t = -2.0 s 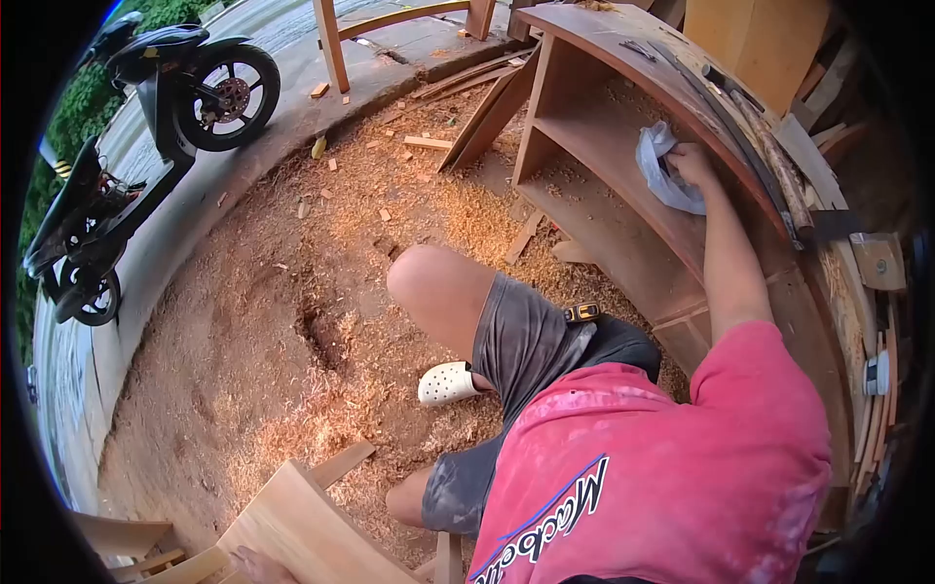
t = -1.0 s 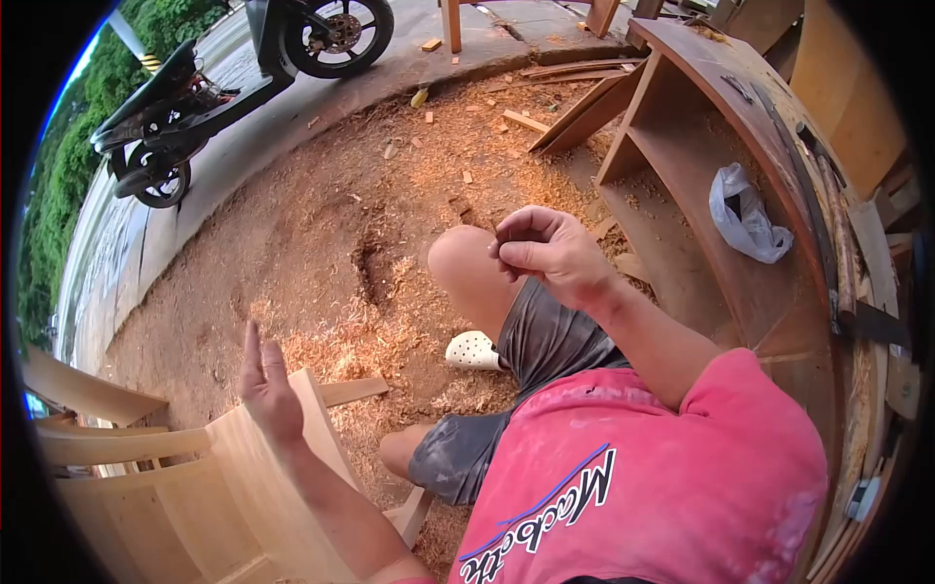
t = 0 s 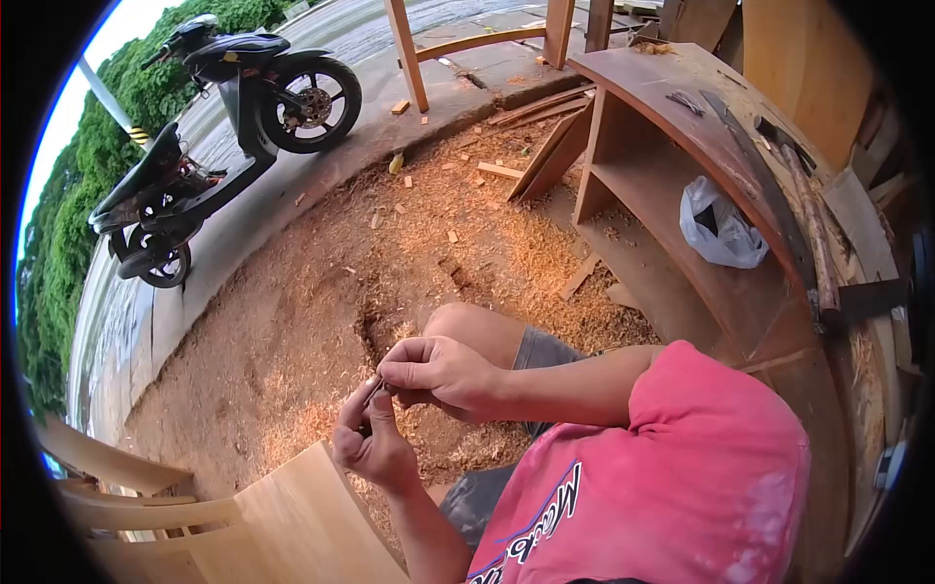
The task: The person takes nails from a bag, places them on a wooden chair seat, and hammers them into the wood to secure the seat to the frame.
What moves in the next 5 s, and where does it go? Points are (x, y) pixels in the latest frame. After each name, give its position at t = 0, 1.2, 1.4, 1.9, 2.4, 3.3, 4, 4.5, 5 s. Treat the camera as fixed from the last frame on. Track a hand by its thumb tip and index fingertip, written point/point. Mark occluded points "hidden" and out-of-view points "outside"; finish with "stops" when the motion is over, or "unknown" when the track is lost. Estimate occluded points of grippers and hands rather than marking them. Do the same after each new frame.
claw hammer with wooden handle: (808, 212) (814, 194) (856, 178) (327, 184) (326, 377) hidden hidden hidden hidden
small bunch of nails: (374, 390) (259, 530) (258, 527) (261, 534) (263, 541) (267, 545) hidden hidden hidden
wooden chair seat board: (307, 526) (307, 526) (307, 526) (307, 526) (307, 526) (307, 526) (320, 542) (326, 544) (338, 540)
left hand: (382, 389)/(365, 378) (253, 529)/(256, 531) (252, 528)/(254, 529) (254, 536)/(256, 538) (258, 546)/(260, 548) (264, 550)/(264, 550) outside outside outside
right hand: (388, 363)/(384, 371) (847, 180)/(831, 175) (843, 123)/(828, 137) (341, 206)/(341, 197) (334, 372)/(332, 369) (146, 430)/(157, 464) (246, 504)/(256, 501) (239, 504)/(247, 501) (241, 502)/(247, 499)

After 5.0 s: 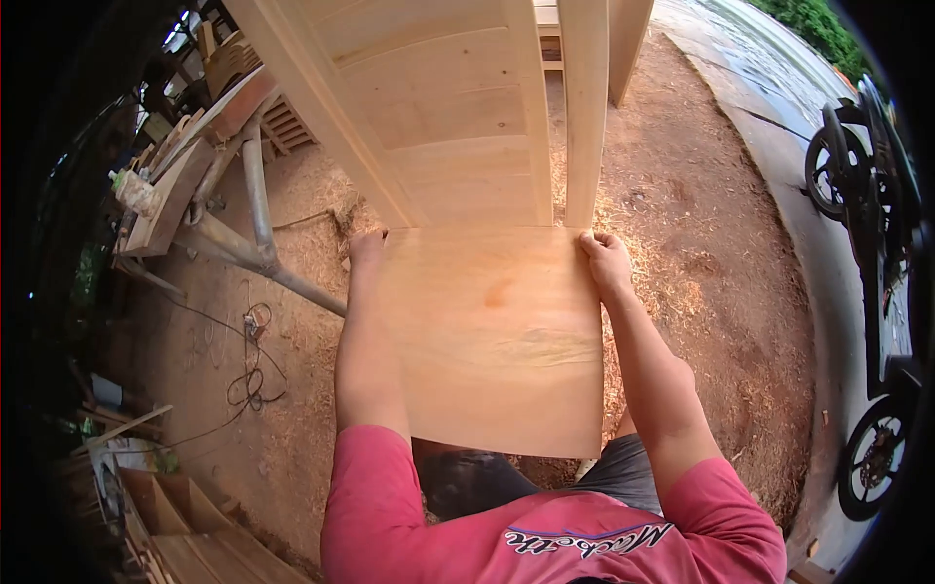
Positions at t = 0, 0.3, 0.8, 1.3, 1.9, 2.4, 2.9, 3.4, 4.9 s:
small bunch of nails: hidden hidden hidden hidden (550, 305) (540, 338) (557, 334) (555, 340) hidden
single metal nail: hidden hidden hidden hidden hidden hidden hidden (588, 351) (577, 233)
left hand: (380, 232)/(384, 232) (382, 230)/(388, 229) (389, 236)/(376, 255) (386, 247)/(387, 262) (536, 284)/(543, 281) (511, 310)/(531, 313) (530, 316)/(566, 315) (553, 316)/(545, 330) (573, 230)/(576, 228)
right hand: (582, 233)/(583, 237) (584, 232)/(585, 229) (583, 242)/(586, 240) (581, 242)/(576, 246) (579, 307)/(583, 309) (565, 344)/(570, 345) (583, 330)/(582, 318) (598, 328)/(589, 337) (653, 402)/(660, 405)

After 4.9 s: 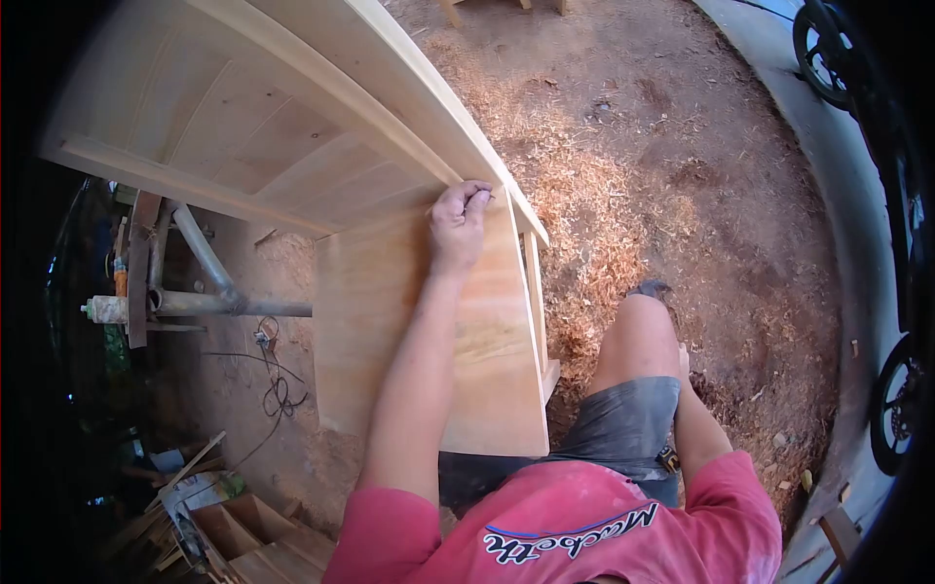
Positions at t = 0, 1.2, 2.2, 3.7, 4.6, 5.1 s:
claw hammer with wooden handle: (653, 291) (703, 279) (625, 285) (524, 190) (528, 201) (648, 219)
right hand: (654, 344)/(663, 345) (703, 320)/(706, 313) (619, 276)/(615, 285) (554, 245)/(526, 172) (567, 237)/(536, 180) (661, 258)/(664, 245)

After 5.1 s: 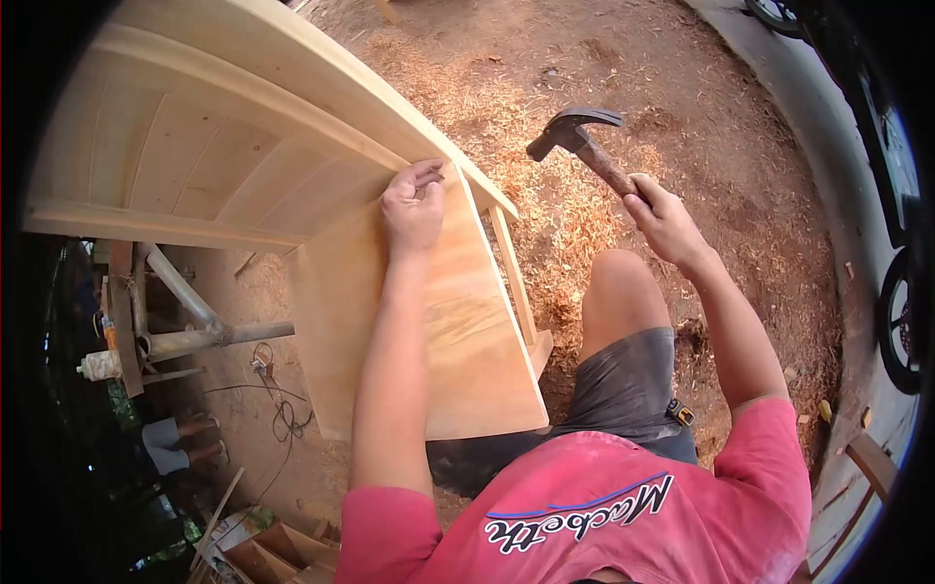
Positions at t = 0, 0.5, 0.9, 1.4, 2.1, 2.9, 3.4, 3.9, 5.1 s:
claw hammer with wooden handle: (606, 168) (653, 292) (654, 274) (654, 274) (654, 274) (654, 274) (656, 285) (651, 216) (600, 392)
wooden chair seat board: (416, 321) (416, 321) (416, 321) (406, 321) (414, 314) (433, 309) (410, 321) (410, 321) (420, 315)
left hand: (430, 180)/(437, 173) (415, 178)/(427, 177) (411, 176)/(423, 175) (396, 178)/(411, 182) (411, 185)/(409, 188) (417, 194)/(408, 210) (412, 197)/(409, 211) (413, 204)/(413, 207) (414, 192)/(415, 193)
right hand: (626, 205)/(627, 192) (653, 310)/(657, 314) (652, 286)/(664, 252) (518, 430)/(537, 346) (518, 393)/(534, 351) (544, 381)/(558, 333) (650, 309)/(662, 310) (631, 242)/(629, 232) (526, 441)/(548, 414)

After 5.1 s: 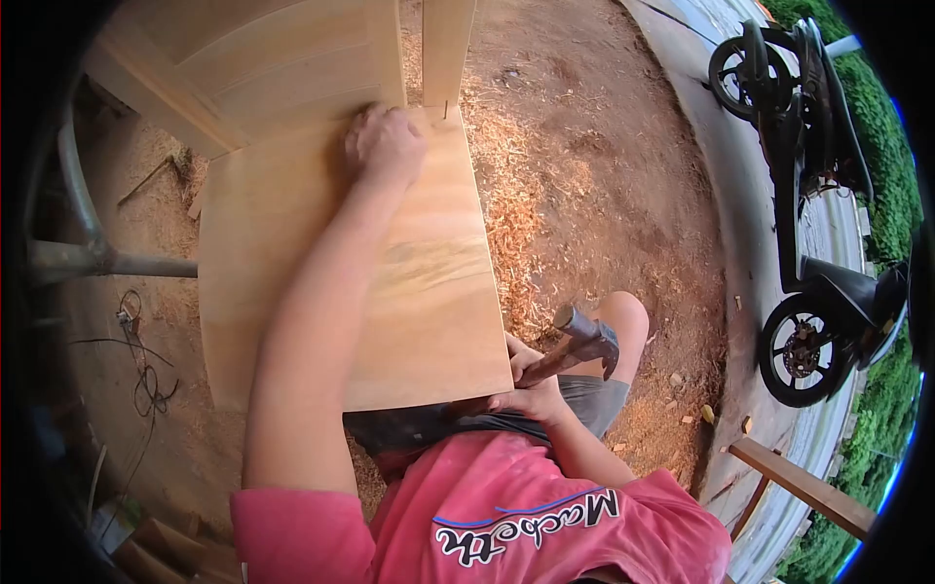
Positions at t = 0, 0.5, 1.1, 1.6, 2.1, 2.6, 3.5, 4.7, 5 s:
claw hammer with wooden handle: (558, 359) (576, 353) (555, 130) (588, 46) (661, 42) (727, 73) (687, 105) (564, 177) (543, 256)
right hand: (491, 408)/(512, 379) (521, 389)/(537, 371) (583, 211)/(589, 146) (623, 164)/(626, 86) (649, 166)/(667, 89) (671, 151)/(707, 82) (626, 176)/(662, 103) (552, 219)/(549, 194) (524, 254)/(540, 258)

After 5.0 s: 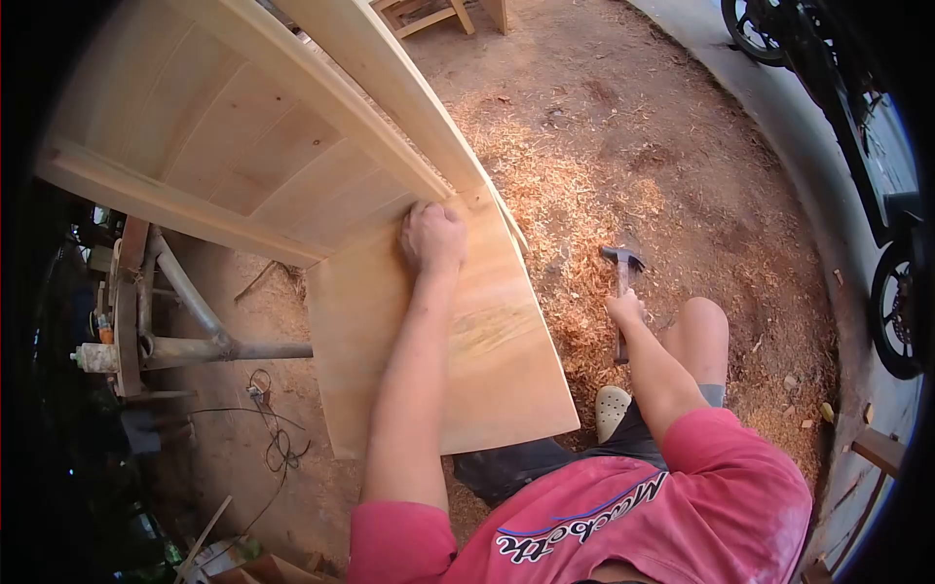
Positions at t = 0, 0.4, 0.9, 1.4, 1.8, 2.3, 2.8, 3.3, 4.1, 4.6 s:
claw hammer with wooden handle: (622, 289) (624, 285) (624, 285) (619, 291) (614, 292) (620, 237) (554, 378) (570, 218) (501, 192) (501, 157)
left hand: (443, 209)/(439, 217) (442, 211)/(437, 225) (442, 213)/(439, 226) (444, 209)/(440, 222) (451, 204)/(444, 218) (457, 195)/(452, 214) (400, 202)/(439, 229) (418, 220)/(404, 236) (418, 219)/(410, 236) (417, 220)/(412, 236)
right hand: (609, 290)/(625, 290) (499, 210)/(471, 217) (495, 219)/(468, 221) (616, 315)/(619, 321) (597, 321)/(600, 329) (611, 263)/(616, 267) (555, 388)/(561, 394) (594, 286)/(589, 223) (549, 206)/(514, 166) (539, 198)/(511, 149)

